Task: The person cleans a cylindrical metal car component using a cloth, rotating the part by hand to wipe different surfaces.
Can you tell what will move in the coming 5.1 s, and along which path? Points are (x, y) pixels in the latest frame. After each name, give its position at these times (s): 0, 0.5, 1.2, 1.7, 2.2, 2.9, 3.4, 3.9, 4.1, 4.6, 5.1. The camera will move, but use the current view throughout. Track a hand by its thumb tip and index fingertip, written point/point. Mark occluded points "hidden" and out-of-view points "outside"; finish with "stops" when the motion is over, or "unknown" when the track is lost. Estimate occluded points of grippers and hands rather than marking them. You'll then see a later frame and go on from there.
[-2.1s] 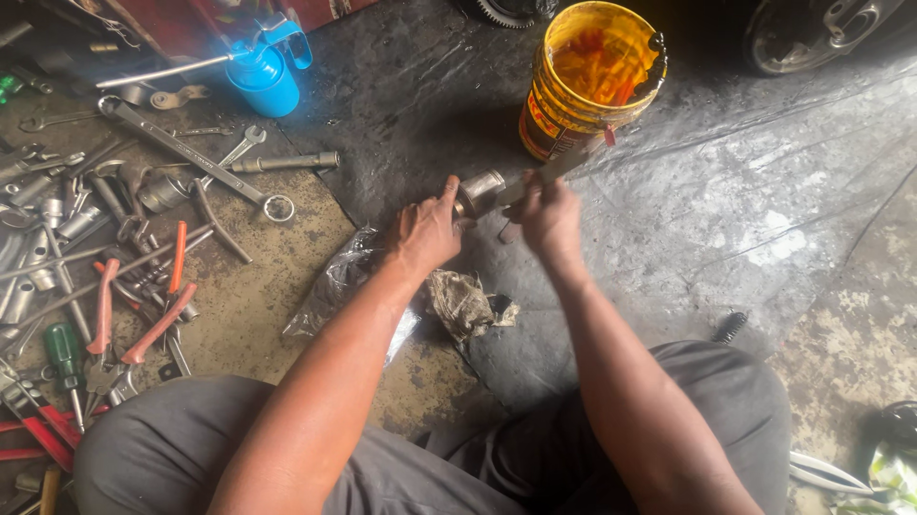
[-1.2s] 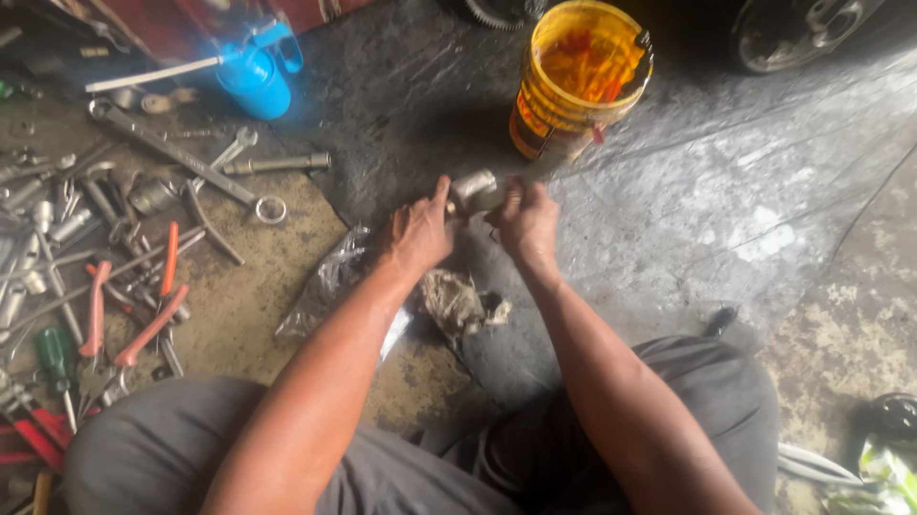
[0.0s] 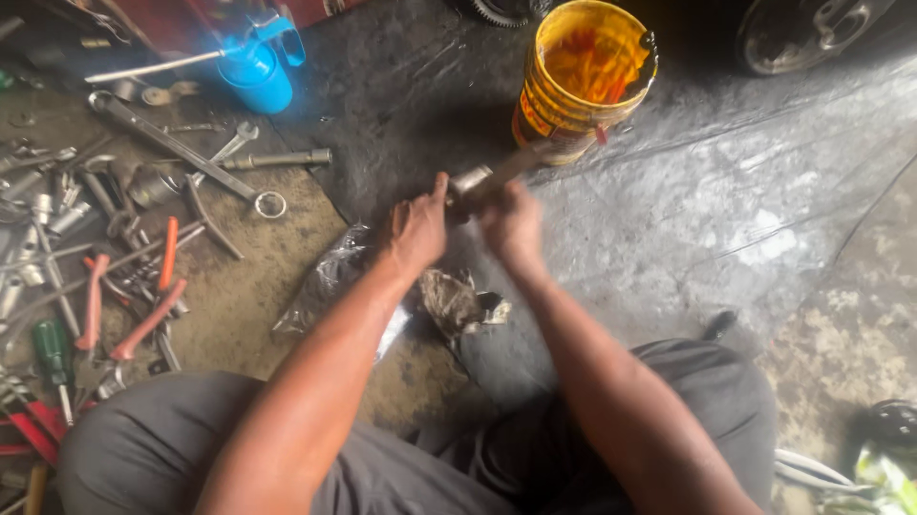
flat metal blade: (509, 170) (513, 158) (512, 191) (547, 256) (570, 244) (551, 249) (546, 250) (552, 250) (558, 248) (553, 253) (561, 257)
left hand: (437, 228)/(438, 180) (427, 220)/(434, 173) (450, 223)/(435, 170) (443, 222)/(435, 171) (462, 220)/(439, 173) (440, 220)/(437, 170) (459, 213)/(438, 168) stops
right hand: (494, 200)/(491, 188) (491, 186)/(494, 181) (520, 172)/(511, 157) (489, 214)/(480, 204) (507, 194)/(507, 193) (485, 208)/(481, 204) (473, 197)/(478, 201) (486, 207)/(484, 204) (493, 200)/(488, 202) (484, 212)/(472, 212) (493, 208)/(489, 206)

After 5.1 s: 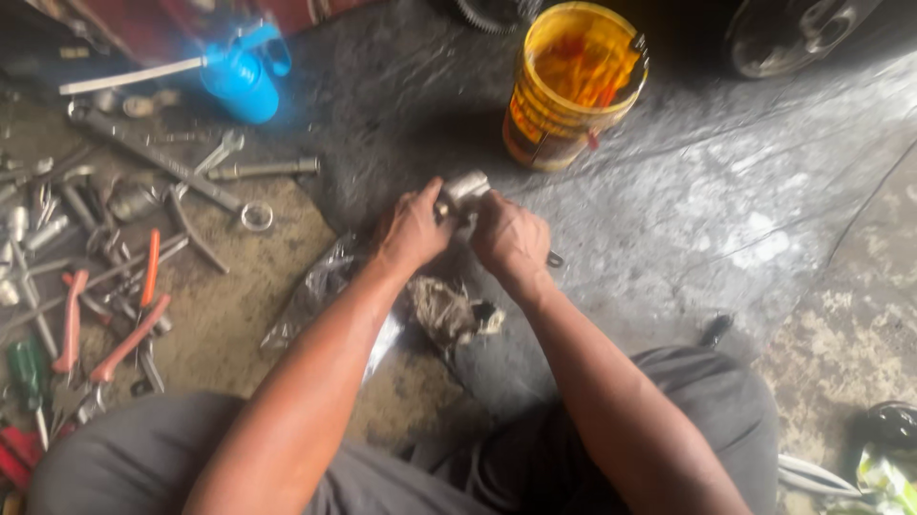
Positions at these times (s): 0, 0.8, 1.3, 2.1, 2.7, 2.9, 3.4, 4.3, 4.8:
dirty grey cloth: (453, 312) (453, 312) (453, 312) (453, 312) (471, 252) (472, 180) (473, 239) (463, 226) (439, 358)
left hand: (455, 213)/(437, 170) (450, 218)/(433, 178) (452, 221)/(433, 180) (449, 216)/(432, 173) (458, 212)/(429, 171) (440, 212)/(433, 173) (429, 212)/(432, 169) (439, 216)/(429, 185) (464, 218)/(425, 168)
right hand: (486, 211)/(481, 209) (488, 204)/(481, 205) (469, 219)/(462, 215) (486, 194)/(489, 181) (473, 230)/(492, 216) (464, 195)/(489, 175) (470, 217)/(478, 224) (447, 258)/(452, 252) (492, 229)/(530, 208)

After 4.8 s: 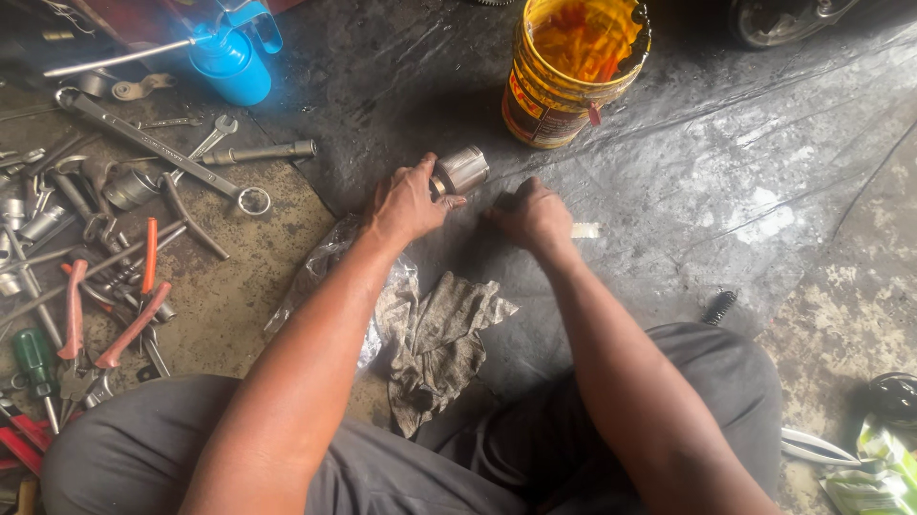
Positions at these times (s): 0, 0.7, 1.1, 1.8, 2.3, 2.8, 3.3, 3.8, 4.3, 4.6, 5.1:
left hand: (463, 202)/(423, 152) (453, 205)/(426, 158) (455, 208)/(428, 158) (453, 208)/(424, 158) (450, 208)/(425, 159) (451, 208)/(423, 157) (450, 201)/(427, 155) stops
right hand: (492, 214)/(530, 192) (485, 167)/(490, 169) (475, 181)/(479, 182) (477, 173)/(484, 174) (478, 174)/(484, 177) (499, 164)/(505, 162) (467, 198)/(458, 175) (464, 197)/(460, 178) (486, 175)/(485, 155) (462, 195)/(460, 187) (462, 196)/(454, 172)

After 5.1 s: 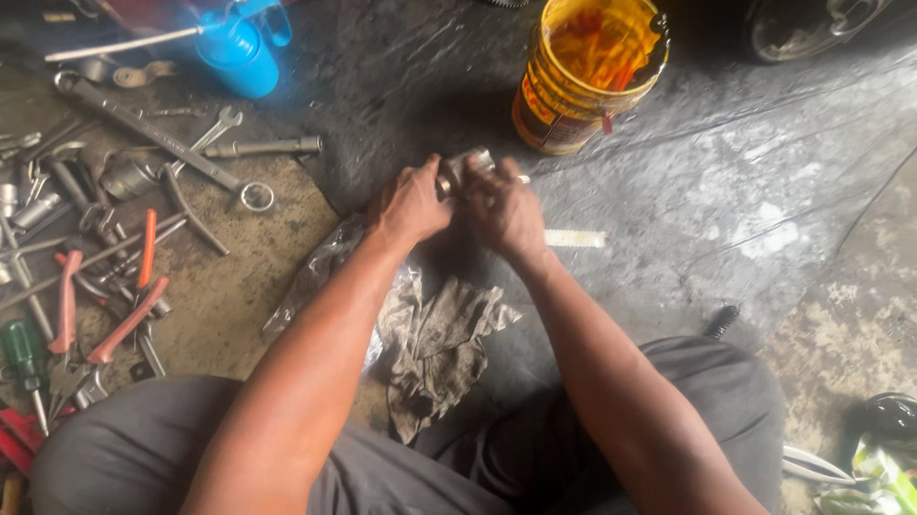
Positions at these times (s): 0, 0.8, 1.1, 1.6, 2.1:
right hand: (473, 192)/(466, 167) (473, 182)/(463, 158) (481, 171)/(473, 160) (481, 179)/(484, 142) (476, 185)/(468, 142)

